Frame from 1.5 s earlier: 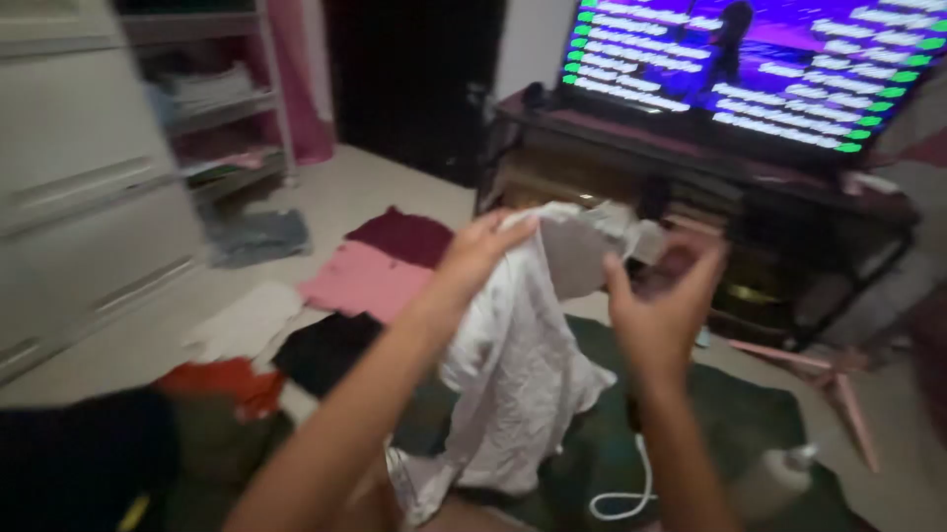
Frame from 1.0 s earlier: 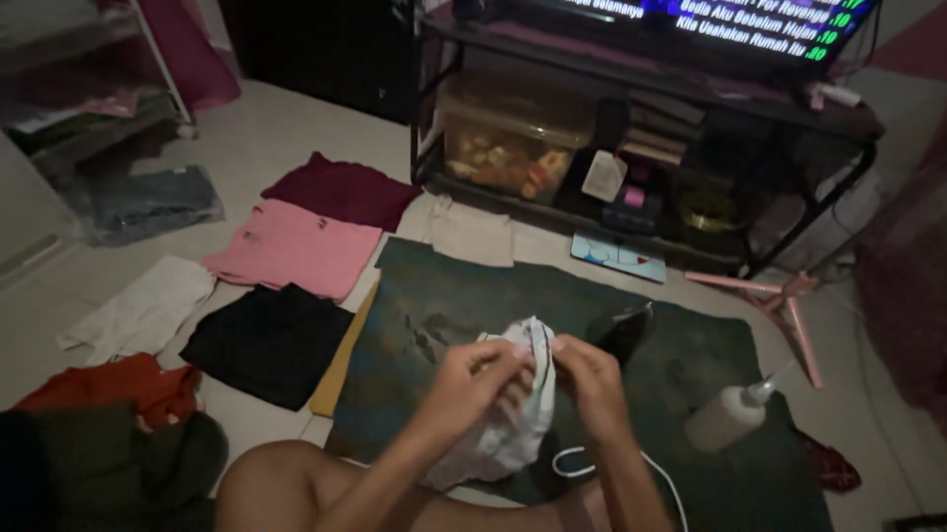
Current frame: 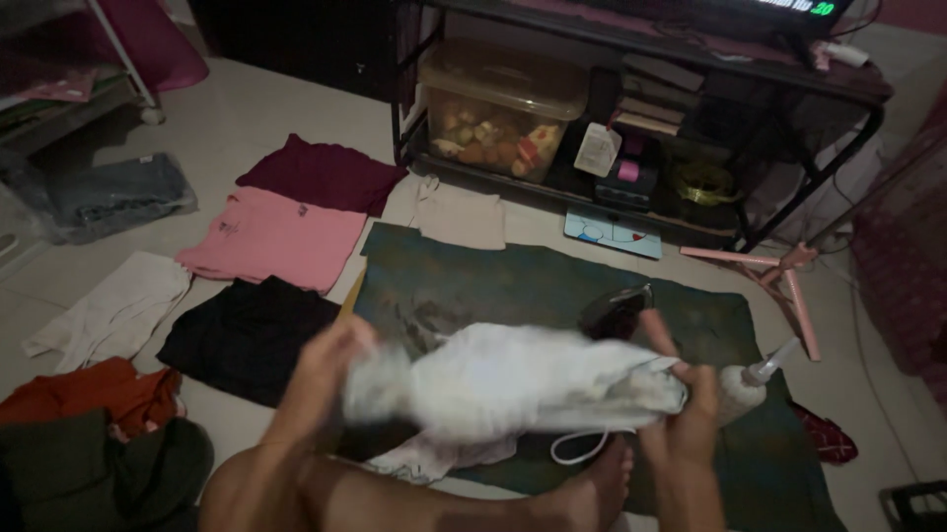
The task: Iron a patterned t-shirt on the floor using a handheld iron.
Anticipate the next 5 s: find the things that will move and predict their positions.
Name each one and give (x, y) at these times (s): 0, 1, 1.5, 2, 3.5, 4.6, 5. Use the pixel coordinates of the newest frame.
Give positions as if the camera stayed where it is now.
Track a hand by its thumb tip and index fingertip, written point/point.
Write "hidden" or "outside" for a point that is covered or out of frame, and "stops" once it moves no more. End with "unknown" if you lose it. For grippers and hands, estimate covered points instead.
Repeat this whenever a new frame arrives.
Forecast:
patterned white t-shirt: (511, 384) (530, 411) (575, 399) (514, 331) (551, 360) (549, 372) (474, 366)
left hand: (361, 344)/(367, 347) outside/(696, 518) (654, 529)/(649, 481) (598, 381)/(561, 351) (540, 367)/(551, 336) (590, 511)/(593, 484) (424, 274)/(414, 276)

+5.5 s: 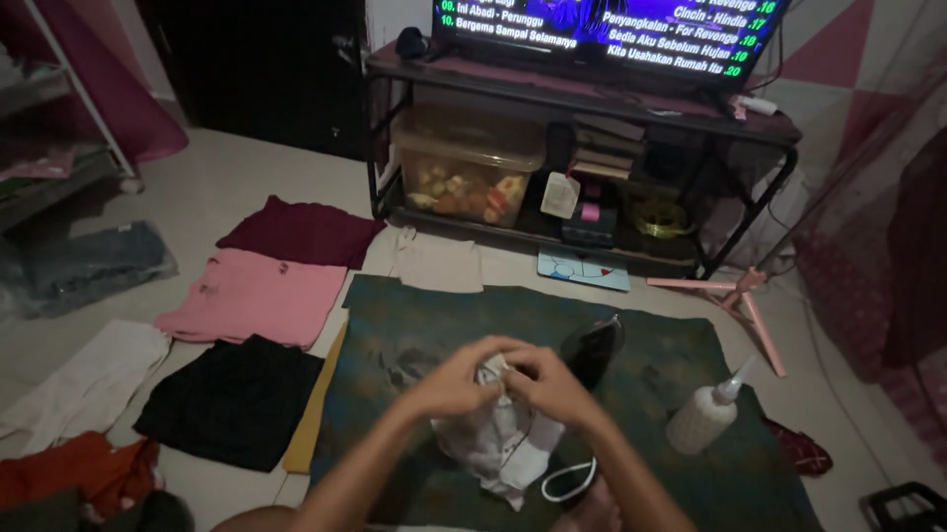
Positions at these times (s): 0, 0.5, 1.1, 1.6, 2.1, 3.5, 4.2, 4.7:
patterned white t-shirt: (496, 432) (488, 417) (495, 385) (475, 415) (481, 370) (483, 414) (458, 370) (440, 427)
left hand: (495, 383)/(521, 344) (479, 388)/(482, 343) (491, 347)/(499, 332) (508, 330)/(507, 333) (549, 394)/(517, 409) (482, 373)/(481, 372) (461, 312)/(471, 313) (447, 338)/(457, 343)
right hand: (502, 377)/(505, 384) (535, 341)/(526, 323) (556, 299)/(542, 285) (523, 344)/(508, 344) (525, 371)/(489, 362) (513, 328)/(520, 307) (552, 362)/(548, 354) (508, 413)/(511, 384)

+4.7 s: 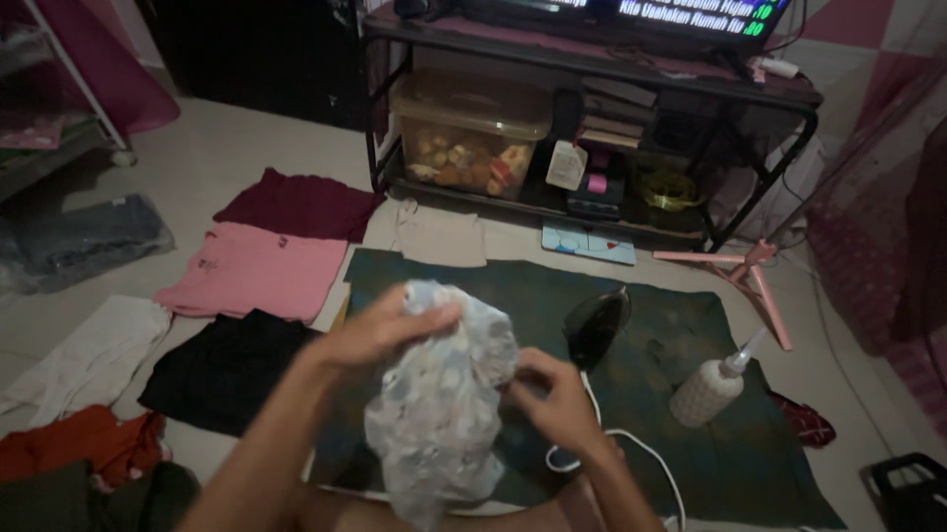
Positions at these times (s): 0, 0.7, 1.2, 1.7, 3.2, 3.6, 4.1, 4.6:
patterned white t-shirt: (441, 399) (432, 402) (409, 416) (456, 385) (460, 392) (478, 390) (456, 406) (456, 397)
left hand: (447, 310)/(458, 315) (416, 338)/(428, 326) (375, 331)/(384, 325) (383, 328)/(396, 307) (369, 343)/(375, 325) (387, 342)/(393, 316) (417, 357)/(390, 365) (386, 323)/(391, 312)
right hand: (510, 385)/(513, 356) (498, 395)/(519, 323) (519, 374)/(522, 370) (571, 349)/(583, 322) (576, 362)/(584, 333) (587, 350)/(594, 339) (577, 367)/(577, 350) (598, 361)/(599, 349)

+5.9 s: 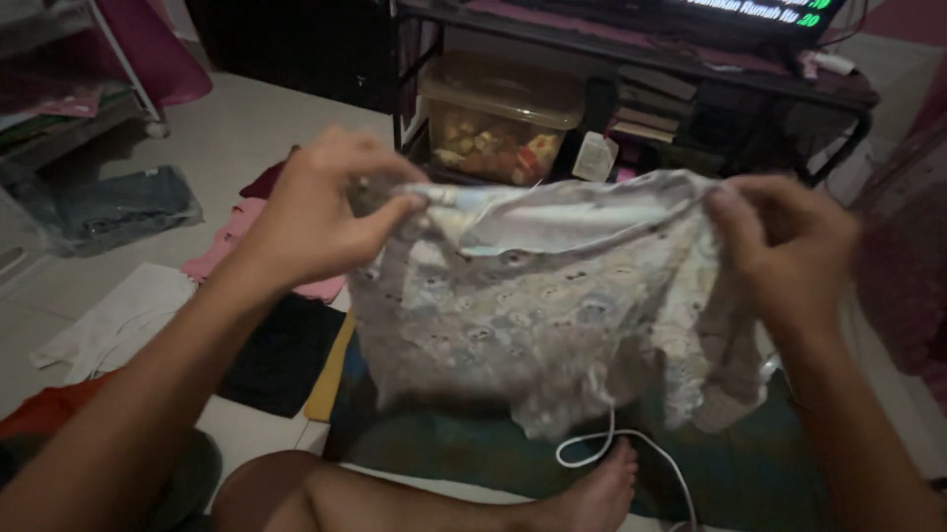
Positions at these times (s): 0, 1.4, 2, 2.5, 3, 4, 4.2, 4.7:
patterned white t-shirt: (540, 303) (538, 366) (461, 332) (470, 374) (473, 347) (484, 356) (501, 383) (522, 370)
left hand: (419, 201)/(418, 181) (394, 219)/(342, 215) (498, 187)/(497, 225) (507, 235)/(491, 237) (534, 398)/(524, 392) (513, 433)/(534, 397) (470, 384)/(468, 363) (482, 353)/(433, 346)
right hand: (730, 196)/(733, 188) (744, 282)/(751, 260) (551, 307)/(565, 279) (526, 324)/(531, 276) (507, 365)/(507, 340) (508, 383)/(512, 343) (527, 390)/(523, 350) (657, 314)/(672, 311)

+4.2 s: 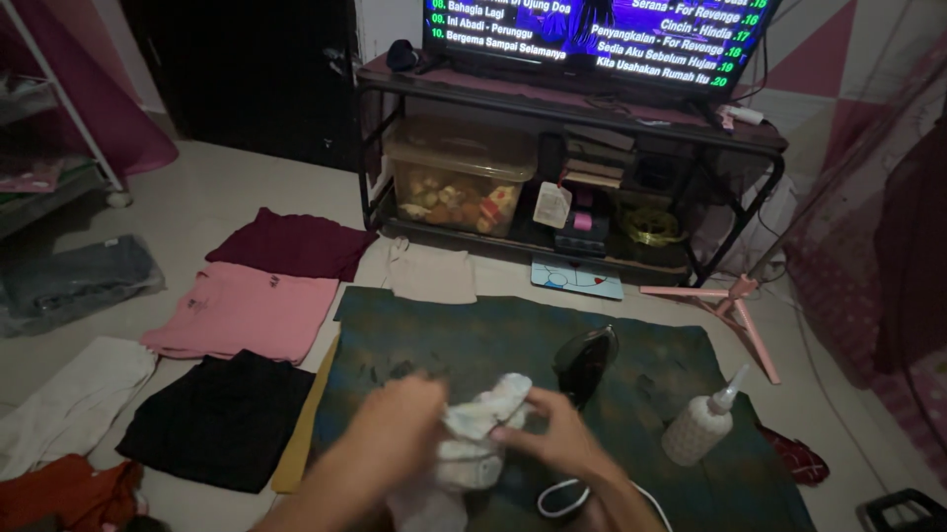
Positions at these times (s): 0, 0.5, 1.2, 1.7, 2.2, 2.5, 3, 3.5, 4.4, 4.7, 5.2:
patterned white t-shirt: (471, 440) (489, 425) (477, 422) (468, 419) (450, 482) (469, 477) (469, 471) (489, 439) (505, 441) (486, 429) (480, 386)
left hand: (438, 446)/(435, 423) (447, 413)/(397, 409) (456, 361)/(477, 377) (454, 364)/(471, 376) (495, 413)/(501, 405) (490, 451)/(507, 424) (483, 397)/(484, 433) (427, 449)/(428, 417) (377, 445)/(380, 404) (375, 384)/(371, 402) (365, 369)/(344, 354)
right hand: (497, 445)/(491, 403) (614, 356)/(628, 351) (602, 383)/(588, 317) (588, 379)/(587, 317) (504, 420)/(511, 377) (519, 411)/(517, 386) (501, 420)/(550, 370) (598, 348)/(598, 348) (697, 347)/(691, 347) (669, 329)/(662, 315) (663, 279)/(662, 260)

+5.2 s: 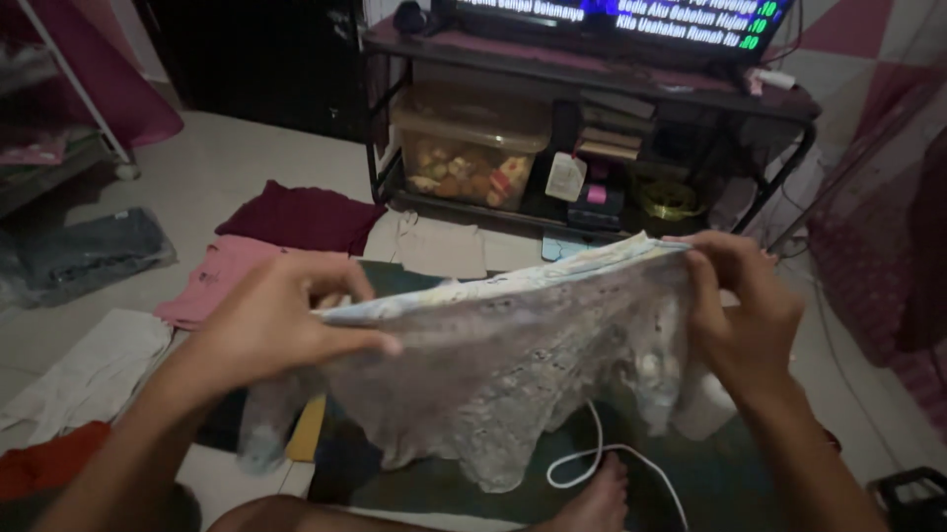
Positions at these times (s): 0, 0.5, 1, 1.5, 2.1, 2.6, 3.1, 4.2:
patterned white t-shirt: (496, 355) (477, 357) (477, 355) (503, 343) (520, 362) (482, 317) (481, 340) (469, 375)
left hand: (382, 334)/(362, 319) (386, 285)/(375, 290) (396, 265)/(388, 264) (397, 244)/(385, 237) (324, 312)/(336, 275) (382, 193)/(373, 188) (414, 389)/(391, 395) (378, 465)/(363, 463)
right hand: (687, 255)/(688, 235) (664, 251)/(658, 238) (660, 265)/(645, 255) (678, 265)/(665, 264) (718, 318)/(711, 307) (573, 196)/(575, 201) (560, 386)/(567, 384) (579, 464)/(579, 464)

